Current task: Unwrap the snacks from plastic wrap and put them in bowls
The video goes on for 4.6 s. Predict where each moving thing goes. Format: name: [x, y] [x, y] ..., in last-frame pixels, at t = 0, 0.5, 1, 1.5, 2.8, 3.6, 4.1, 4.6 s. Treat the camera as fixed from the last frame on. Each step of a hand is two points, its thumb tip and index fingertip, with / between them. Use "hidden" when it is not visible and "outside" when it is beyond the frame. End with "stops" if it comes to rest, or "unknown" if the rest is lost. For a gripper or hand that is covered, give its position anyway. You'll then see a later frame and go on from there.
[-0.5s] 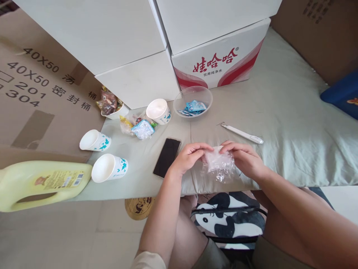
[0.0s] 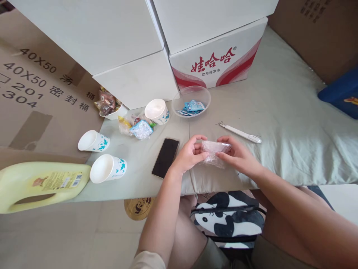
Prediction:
empty clear plastic wrap: [216, 153] [150, 134] [143, 114] hidden hidden [161, 103] hidden hidden
left hand: [212, 154]/[206, 141] [146, 137]/[142, 139] [142, 120]/[139, 119] [162, 114]/[165, 113] unknown
right hand: [215, 153]/[216, 145] [209, 161]/[209, 165] [207, 164]/[207, 168] [205, 161]/[206, 166] [203, 159]/[204, 162] stops

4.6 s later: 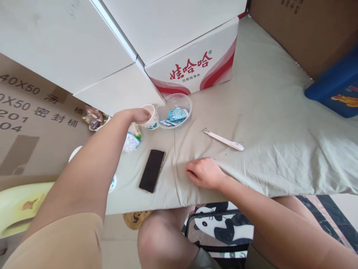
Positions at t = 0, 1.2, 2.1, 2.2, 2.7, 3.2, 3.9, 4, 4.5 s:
left hand: [148, 120]/[149, 121] [139, 104]/[140, 102] [148, 109]/[146, 103] [147, 109]/[145, 104] [144, 117]/[143, 114] [143, 113]/[142, 110] [149, 122]/[152, 122] [145, 121]/[148, 122] [128, 142]/[127, 137]

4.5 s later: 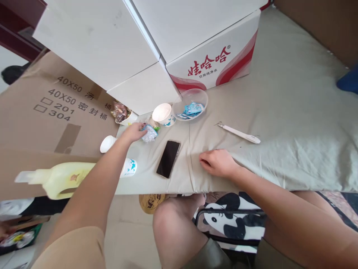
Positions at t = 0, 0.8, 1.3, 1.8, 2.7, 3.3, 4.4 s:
clear plastic snack wrapping: [149, 134] [158, 143] [192, 140] [187, 143] [198, 138] [191, 137] [199, 142]
stack of blue snack packets: [149, 133] [158, 142] [192, 140] [185, 141] [197, 138] [189, 136] [197, 141]
white utility knife: [239, 134] [239, 134] [239, 134] [234, 131] [215, 144] [213, 147] [226, 138]
left hand: [148, 132]/[146, 128] [154, 135]/[156, 135] [193, 139]/[192, 133] [191, 138]/[188, 137] [208, 147]/[196, 132] [196, 139]/[189, 131] [201, 149]/[197, 136]
right hand: [203, 161]/[204, 165] [203, 162]/[204, 165] [203, 162]/[204, 165] [233, 139]/[236, 131] [217, 146]/[213, 146] [214, 149]/[212, 149] [221, 143]/[216, 140]

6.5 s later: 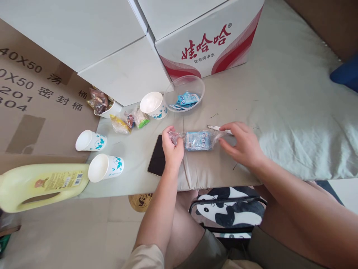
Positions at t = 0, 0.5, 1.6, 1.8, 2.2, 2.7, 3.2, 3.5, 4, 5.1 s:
clear plastic snack wrapping: [198, 140] [200, 141] [200, 142] [200, 143] [202, 145] [204, 150] [199, 152] [205, 152] [198, 149] [200, 165]
stack of blue snack packets: [197, 140] [199, 141] [199, 142] [198, 143] [199, 146] [203, 151] [202, 153] [203, 155] [193, 158] [191, 174]
left hand: [178, 139]/[173, 128] [180, 141]/[183, 134] [183, 141]/[184, 142] [183, 143]/[185, 145] [184, 147]/[185, 151] [190, 144]/[193, 145] [177, 142]/[180, 141] [189, 155]/[190, 153] [175, 152]/[176, 154] [178, 162]/[181, 161]
right hand: [222, 138]/[218, 132] [229, 137]/[218, 139] [223, 142]/[214, 138] [224, 141]/[216, 141] [224, 143]/[219, 145] [219, 141]/[220, 148] [218, 145]/[220, 147] [222, 144]/[231, 148] [225, 147]/[232, 150] [224, 161]/[214, 142]

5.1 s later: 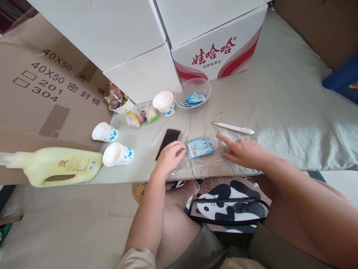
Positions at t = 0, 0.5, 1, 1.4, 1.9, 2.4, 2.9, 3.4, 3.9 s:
clear plastic snack wrapping: [204, 155] [202, 156] [200, 156] [201, 158] [201, 160] [208, 161] [208, 158] [209, 157] [210, 156]
left hand: [185, 151]/[187, 150] [181, 146]/[178, 136] [167, 138]/[165, 138] [173, 151]/[170, 142] [176, 150]/[178, 150] [199, 167]/[193, 145] [198, 160]/[193, 146] stops
right hand: [225, 152]/[217, 136] [229, 157]/[215, 138] [229, 157]/[215, 140] [229, 157]/[216, 140] [227, 156]/[217, 142] [224, 156]/[217, 144] [224, 156]/[217, 147] stops

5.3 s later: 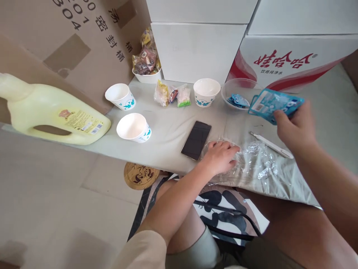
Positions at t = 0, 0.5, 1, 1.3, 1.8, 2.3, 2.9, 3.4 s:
clear plastic snack wrapping: [251, 162] [248, 160] [241, 157] [248, 158] [252, 162] [247, 161] [244, 157] [247, 154]
stack of blue snack packets: [275, 105] [240, 97] stops
left hand: [235, 160]/[238, 151] [234, 160]/[237, 153] [228, 143]/[233, 137] [233, 142]/[237, 137] [230, 135]/[230, 130] [224, 138]/[225, 132] [218, 125]/[215, 118] [249, 178]/[251, 180]
right hand: [274, 113]/[281, 108] [254, 118]/[255, 110] [246, 169]/[241, 165] [255, 174]/[249, 172] [267, 171]/[260, 170] [265, 169]/[259, 170] [264, 169]/[258, 170] [262, 166]/[258, 168]

